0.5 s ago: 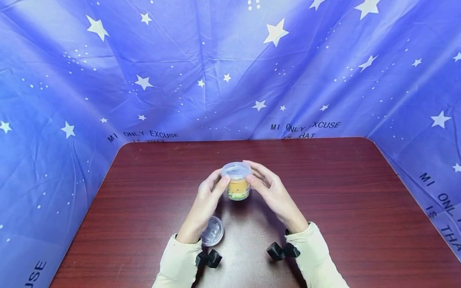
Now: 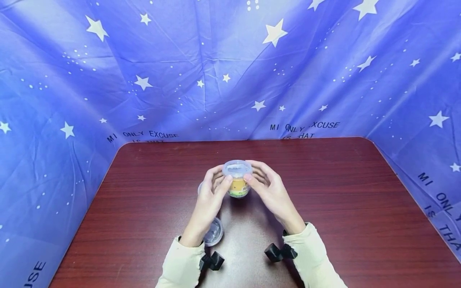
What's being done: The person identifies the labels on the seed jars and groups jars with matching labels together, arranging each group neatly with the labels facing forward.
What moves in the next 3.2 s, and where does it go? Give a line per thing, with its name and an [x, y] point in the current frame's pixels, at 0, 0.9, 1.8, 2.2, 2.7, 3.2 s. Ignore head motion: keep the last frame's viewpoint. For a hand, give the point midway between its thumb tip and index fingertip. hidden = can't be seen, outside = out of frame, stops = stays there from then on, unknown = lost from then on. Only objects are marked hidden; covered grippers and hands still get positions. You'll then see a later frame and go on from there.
yellow-labeled seed jar with clear lid: [237, 178] [236, 180] [240, 185] [241, 195] [241, 206] [242, 211]
left hand: [231, 172] [233, 171] [237, 177] [238, 187] [239, 199] [241, 208]
right hand: [248, 170] [248, 169] [252, 175] [251, 186] [250, 198] [250, 208]

